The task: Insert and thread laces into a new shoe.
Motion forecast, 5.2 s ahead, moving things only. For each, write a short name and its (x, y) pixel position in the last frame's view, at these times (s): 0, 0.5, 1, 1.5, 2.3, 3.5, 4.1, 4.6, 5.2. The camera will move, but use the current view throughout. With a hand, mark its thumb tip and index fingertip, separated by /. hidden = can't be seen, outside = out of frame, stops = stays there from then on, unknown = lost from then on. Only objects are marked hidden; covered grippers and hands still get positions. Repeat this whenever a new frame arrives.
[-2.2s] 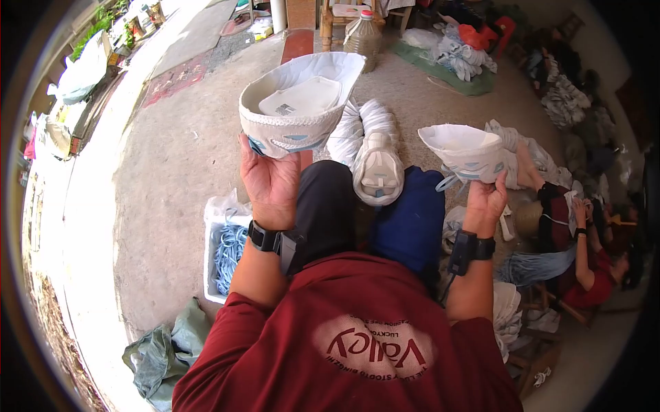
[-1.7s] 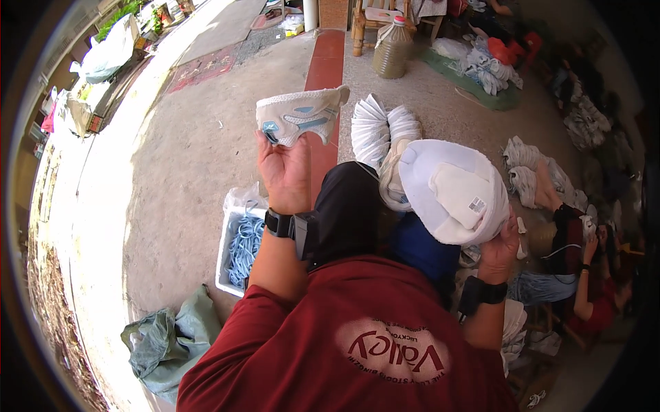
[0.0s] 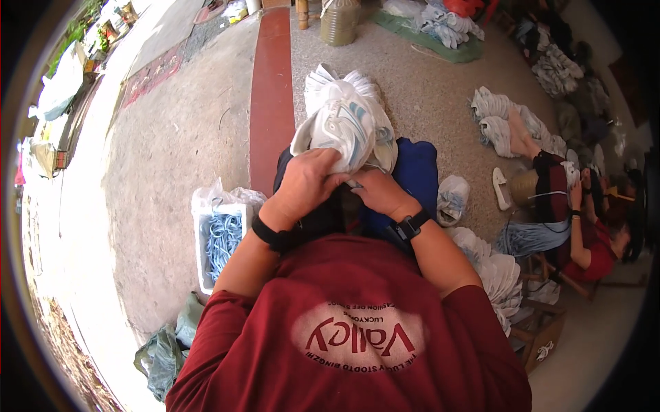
white shoe upper with blue stripes: (340, 129) (360, 133) (359, 133) (364, 136) (363, 143) (363, 143) (363, 143) (363, 143) (360, 148)
light blue shoelace: hidden hidden hidden hidden hidden (245, 199) (352, 198) (372, 160) (360, 140)
left hand: (345, 177)/(335, 158) (381, 201)/(382, 189) (381, 201)/(381, 187) (362, 148)/(353, 130) (237, 250)/(232, 239) (289, 198)/(294, 191) (281, 193)/(278, 196) (376, 168)/(376, 164) (352, 142)/(349, 146)
right hand: (363, 185)/(355, 180) (367, 145)/(382, 126) (369, 146)/(379, 129) (371, 150)/(383, 128) (432, 156)/(437, 148) (390, 150)/(392, 134) (436, 203)/(438, 207) (371, 163)/(378, 168) (368, 140)/(374, 141)

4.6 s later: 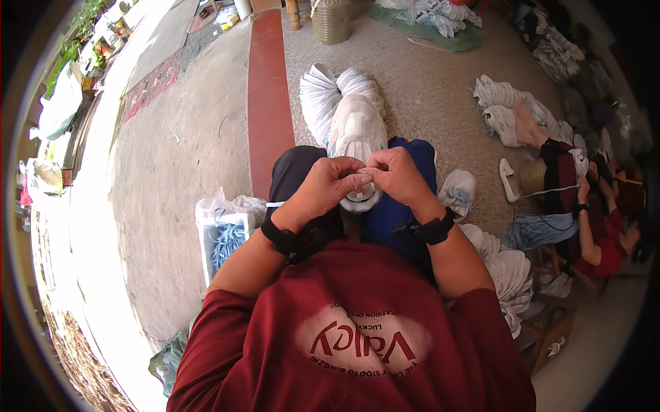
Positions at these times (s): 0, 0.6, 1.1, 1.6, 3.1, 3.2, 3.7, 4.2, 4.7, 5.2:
light blue shoelace: (364, 170) (355, 147) (356, 148) (355, 144) (314, 147) (302, 147) (350, 152) (353, 144) (353, 142) (367, 139)
left hand: (367, 179)/(369, 173) (346, 149)/(344, 154) (346, 148)/(342, 152) (345, 146)/(345, 145) (255, 160)/(254, 157) (225, 161)/(226, 161) (119, 221)/(122, 221) (146, 257)/(148, 263) (315, 168)/(316, 176) (356, 153)/(361, 147)
right hand: (363, 173)/(371, 177) (364, 145)/(370, 146) (367, 146)/(370, 147) (367, 152)/(367, 142) (374, 152)/(381, 149) (378, 147)/(383, 147) (593, 216)/(593, 216) (563, 216)/(563, 221) (385, 153)/(390, 153) (374, 137)/(379, 140)

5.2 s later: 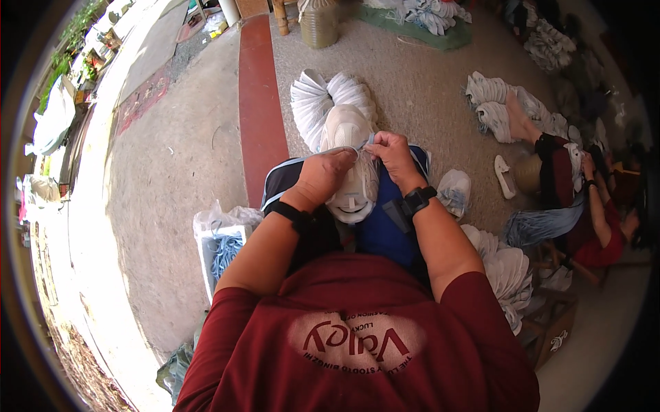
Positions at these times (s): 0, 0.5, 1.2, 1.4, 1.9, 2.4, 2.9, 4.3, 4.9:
light blue shoelace: (359, 149) (354, 148) (356, 149) (357, 149) (361, 145) (339, 156) (322, 151) (349, 152) (343, 155)
left hand: (349, 164)/(353, 157) (343, 157)/(345, 150) (352, 161)/(352, 158) (354, 159)/(351, 159) (358, 162)/(354, 159) (309, 174)/(312, 170) (307, 165)/(308, 171) (342, 155)/(338, 152) (333, 159)/(335, 155)
right hand: (365, 147)/(371, 149) (361, 145)/(366, 147) (360, 148)/(363, 147) (362, 152)/(364, 150) (362, 154)/(364, 155) (360, 155)/(360, 152) (348, 161)/(341, 152) (355, 153)/(353, 148) (349, 161)/(351, 152)

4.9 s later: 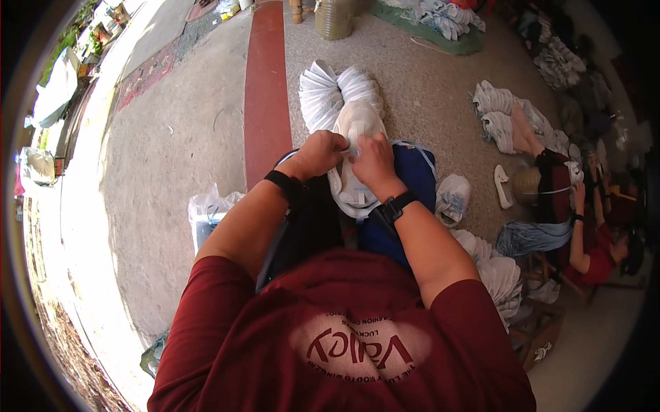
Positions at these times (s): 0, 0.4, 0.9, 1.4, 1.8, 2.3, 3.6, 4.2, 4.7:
white shoe upper with blue stripes: (357, 157) (354, 158) (357, 157) (355, 150) (365, 156) (358, 156) (351, 173) (358, 159) (355, 160)
light blue shoelace: (351, 150) (344, 155) (358, 167) (376, 168) (379, 178) (383, 181) (357, 179) (434, 241) (429, 139)
left hand: (340, 154)/(342, 150) (337, 161)/(339, 159) (343, 163)/(338, 151) (370, 181)/(367, 160) (374, 182)/(372, 176) (367, 175)/(366, 172) (359, 199)/(363, 194) (360, 197)/(360, 183) (393, 201)/(373, 202)
right hand: (355, 158)/(359, 148) (345, 162)/(347, 162) (373, 244)/(390, 246) (452, 180)/(452, 186) (464, 177)/(462, 186) (457, 172)/(446, 170) (362, 204)/(365, 218) unknown

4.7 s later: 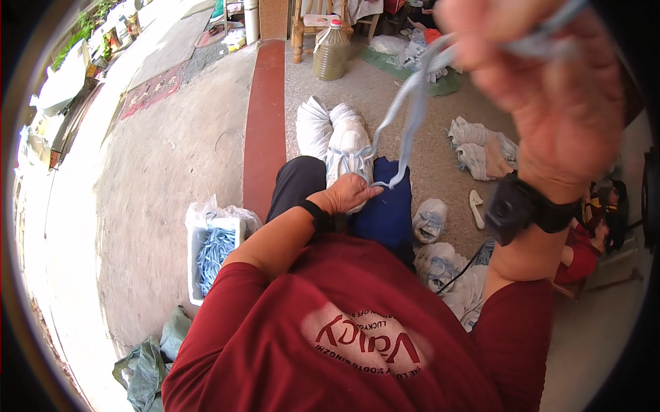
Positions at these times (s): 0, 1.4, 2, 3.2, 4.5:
light blue shoelace: (402, 113) (337, 196) (330, 200) (333, 200) (353, 220)
left hand: (380, 192)/(363, 197) (373, 208)/(366, 216) (376, 210)/(360, 214) (380, 207)/(367, 211) (397, 254)/(382, 258)
right hand: (503, 92)/(461, 49) (359, 158)/(361, 160) (348, 150)/(339, 152) (352, 149)/(352, 148) (343, 145)/(348, 147)

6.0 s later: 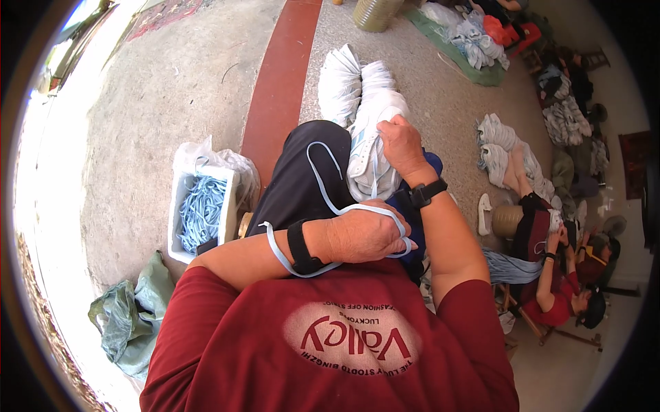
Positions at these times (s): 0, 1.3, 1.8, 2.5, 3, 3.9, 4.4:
light blue shoelace: (351, 208) (369, 222) (351, 218) (351, 219) (358, 193) (377, 138) (379, 137)
left hand: (409, 250)/(389, 241) (417, 297)/(388, 285) (418, 275)/(403, 261) (415, 263)/(407, 249) (192, 147)/(205, 173) (355, 146)/(357, 133) (360, 152)/(357, 141)
right hand: (383, 132)/(380, 126) (375, 115)/(380, 117) (380, 172)/(379, 158) (374, 147)/(373, 142) (465, 199)/(450, 207) (399, 164)/(396, 147) (399, 166)/(393, 146)

